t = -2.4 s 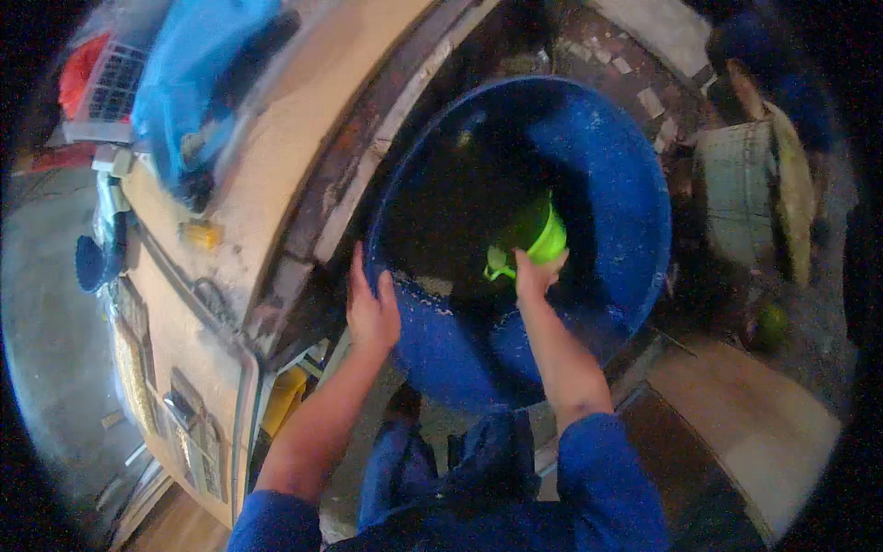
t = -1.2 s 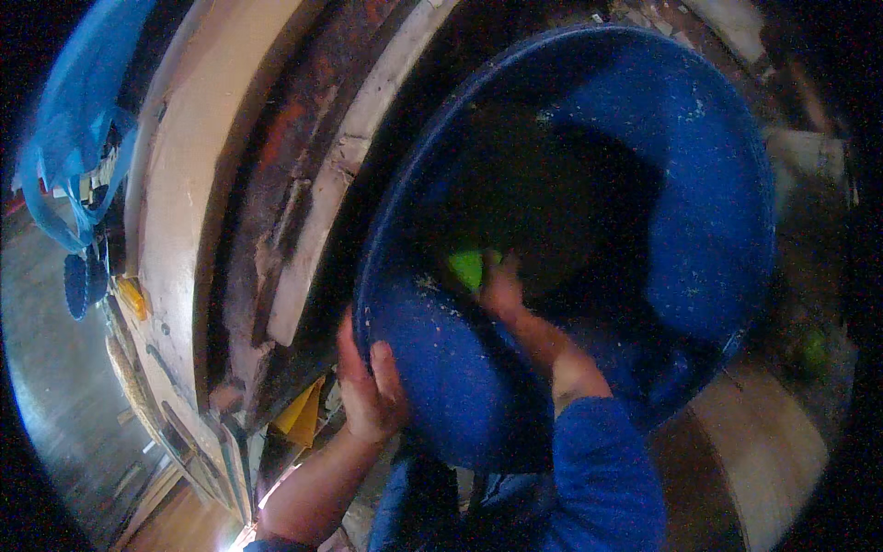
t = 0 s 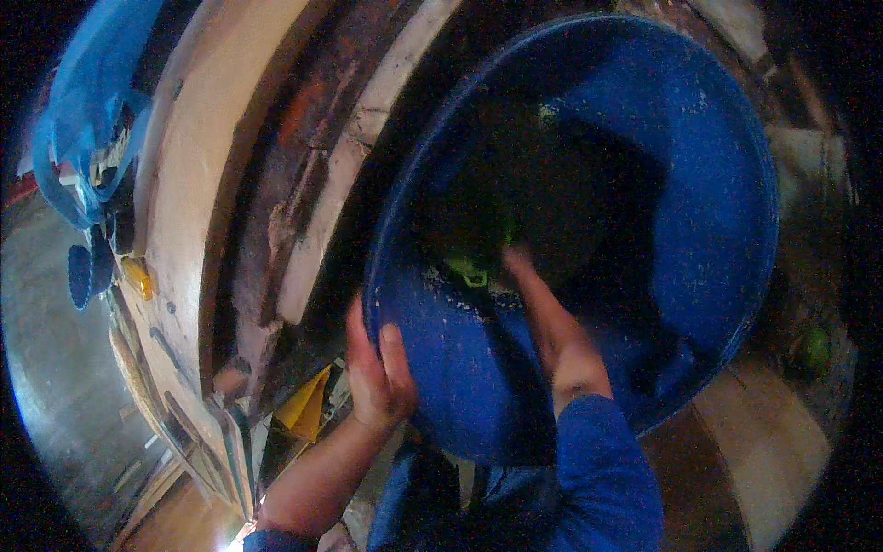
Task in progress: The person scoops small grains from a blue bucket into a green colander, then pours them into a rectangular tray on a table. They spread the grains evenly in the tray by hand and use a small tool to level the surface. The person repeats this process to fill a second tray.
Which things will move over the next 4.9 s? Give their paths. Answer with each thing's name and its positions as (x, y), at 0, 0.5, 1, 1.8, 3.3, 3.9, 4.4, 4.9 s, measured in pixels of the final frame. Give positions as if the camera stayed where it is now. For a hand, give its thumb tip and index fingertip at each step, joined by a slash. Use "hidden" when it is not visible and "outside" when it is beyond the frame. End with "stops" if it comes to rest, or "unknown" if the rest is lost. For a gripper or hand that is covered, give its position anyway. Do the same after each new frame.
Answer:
green plastic colander: (475, 240) (483, 219) (491, 195) (526, 310) (560, 528) outside outside outside
left hand: (383, 326)/(362, 290) (388, 327)/(370, 286) (398, 326)/(374, 284) (413, 285)/(369, 245) (474, 523)/(467, 471) outside outside outside
right hand: (488, 250)/(507, 240) (468, 246)/(491, 241) (470, 233)/(490, 214) (556, 357)/(590, 299) (695, 540)/(718, 504) (645, 396)/(648, 386) (579, 532)/(597, 493) outside

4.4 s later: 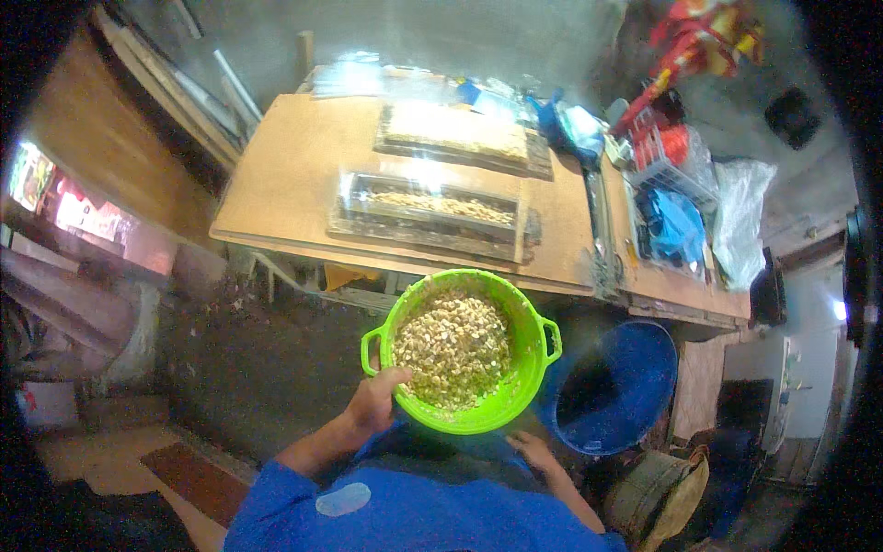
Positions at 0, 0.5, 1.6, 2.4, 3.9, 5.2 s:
green plastic colander: (462, 351) (453, 348) (461, 345) (476, 334) (561, 324) (491, 333)
left hand: (405, 370)/(421, 353) (396, 373)/(412, 353) (389, 341)/(414, 337) (406, 314)/(427, 306) (519, 294)/(521, 299) (422, 310)/(446, 304)
right hand: (506, 443)/(512, 433) (509, 401)/(536, 298) (512, 366)/(531, 302) (520, 347)/(545, 296) (592, 330)/(610, 299) (536, 341)/(551, 299)

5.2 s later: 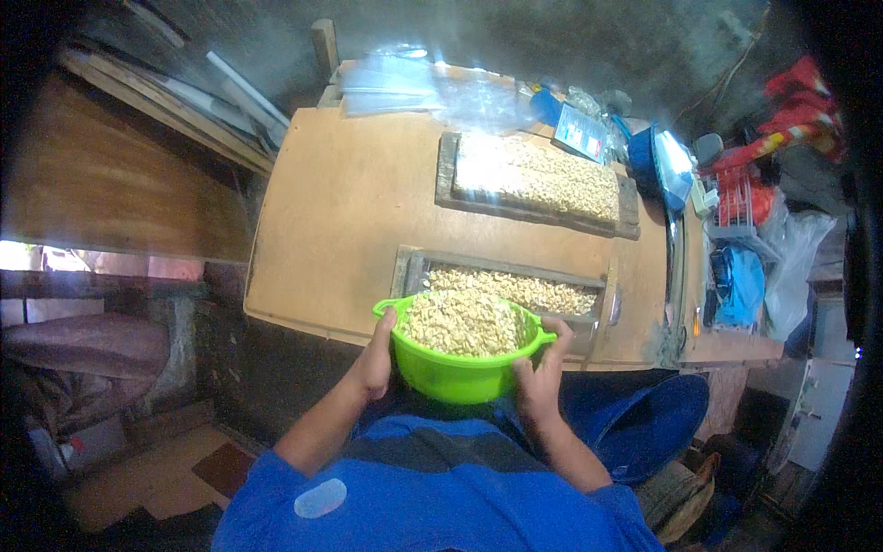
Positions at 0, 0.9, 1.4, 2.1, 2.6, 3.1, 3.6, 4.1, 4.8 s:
green plastic colander: (464, 345) (496, 355) (554, 356) (522, 364) (418, 358) (392, 359) (388, 354) (378, 350) (366, 347)
left hand: (390, 306)/(427, 309) (430, 316)/(459, 318) (500, 312)/(517, 318) (463, 376)/(469, 364) (390, 400)/(369, 356) (360, 400)/(348, 363) (345, 385)/(358, 356) (335, 384)/(344, 354) (324, 383)/(334, 354)
right hand: (509, 359)/(544, 318) (537, 372)/(577, 334) (595, 366)/(621, 336) (609, 400)/(603, 340) (438, 322)/(427, 317) (354, 339)/(340, 353) (401, 319)/(380, 332) (471, 242)/(459, 254) (472, 279)/(474, 268)

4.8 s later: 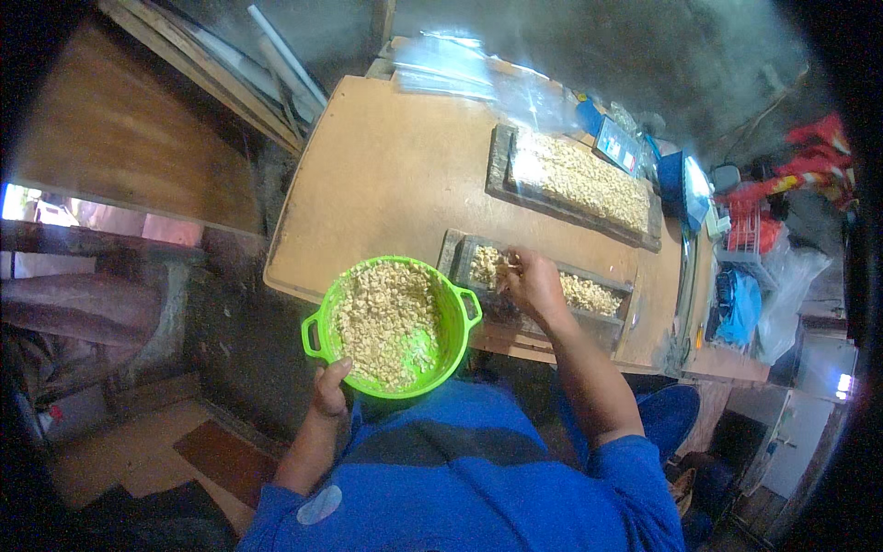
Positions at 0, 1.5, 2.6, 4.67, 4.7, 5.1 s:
green plastic colander: (392, 327) (411, 337) (406, 335) stops
left hand: (343, 361)/(353, 331) (370, 371)/(375, 338) (361, 370)/(364, 335) (361, 376)/(349, 332) stops
right hand: (507, 268)/(509, 257) (424, 326)/(428, 297) (517, 258)/(511, 266) (503, 288)/(496, 272) (503, 289)/(496, 273) (511, 291)/(506, 276)

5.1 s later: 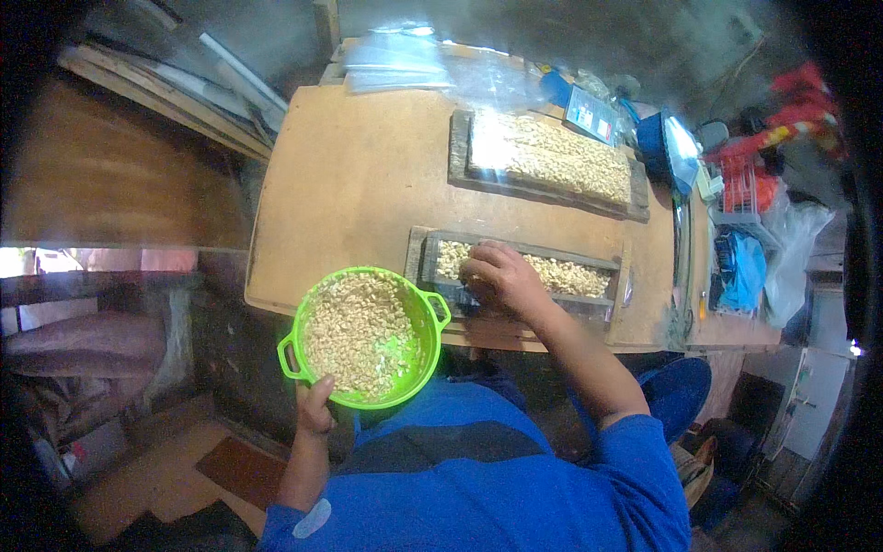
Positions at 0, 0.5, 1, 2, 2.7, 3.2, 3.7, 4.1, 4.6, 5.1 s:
green plastic colander: (366, 338) (364, 339) (363, 341) (365, 340) (365, 339) (366, 340) (367, 341) (369, 341) (370, 342) (428, 358)
left hand: (325, 380)/(317, 339) (324, 382)/(314, 343) (323, 384)/(311, 344) (322, 381)/(318, 344) (322, 383)/(317, 344) (326, 383)/(320, 345) (331, 387)/(311, 344) (334, 386)/(312, 342) (340, 388)/(316, 342) (403, 400)/(354, 357)
right hand: (480, 281)/(472, 266) (495, 280)/(488, 269) (510, 286)/(505, 269) (553, 288)/(557, 273) (589, 303)/(589, 294) (515, 294)/(500, 274) (494, 294)/(473, 277) (475, 293)/(455, 274) (473, 284)/(458, 261) (430, 357)/(410, 330)

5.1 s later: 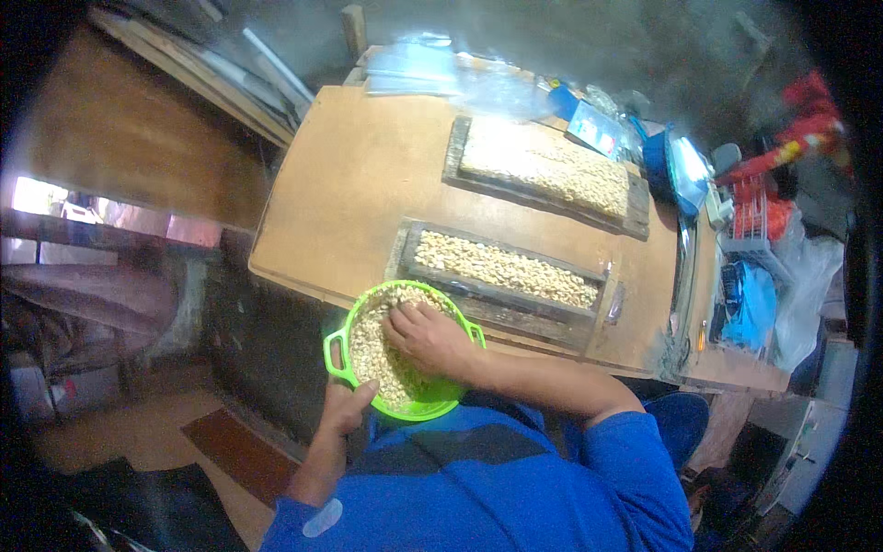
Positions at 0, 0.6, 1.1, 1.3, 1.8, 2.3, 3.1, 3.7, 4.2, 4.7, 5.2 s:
green plastic colander: (406, 349) (428, 353) (431, 352) (431, 352) (436, 353) (440, 354) (465, 359) (454, 359) (444, 354) (440, 354) (436, 354)
left hand: (375, 384)/(340, 339) (389, 384)/(371, 343) (389, 385)/(368, 345) (392, 386)/(366, 345) (397, 389)/(364, 348) (401, 391)/(374, 351) (442, 399)/(409, 355) (424, 399)/(389, 355) (409, 395)/(371, 357) stops
right hand: (406, 348)/(390, 320) (408, 375)/(409, 386) (516, 279)/(505, 289) (567, 251)/(554, 258) (586, 283)/(582, 278) (581, 289)/(572, 274) (448, 337)/(446, 326) (444, 344)/(436, 354) (551, 268)/(544, 276) (567, 306)/(563, 293) (550, 298)/(545, 285)

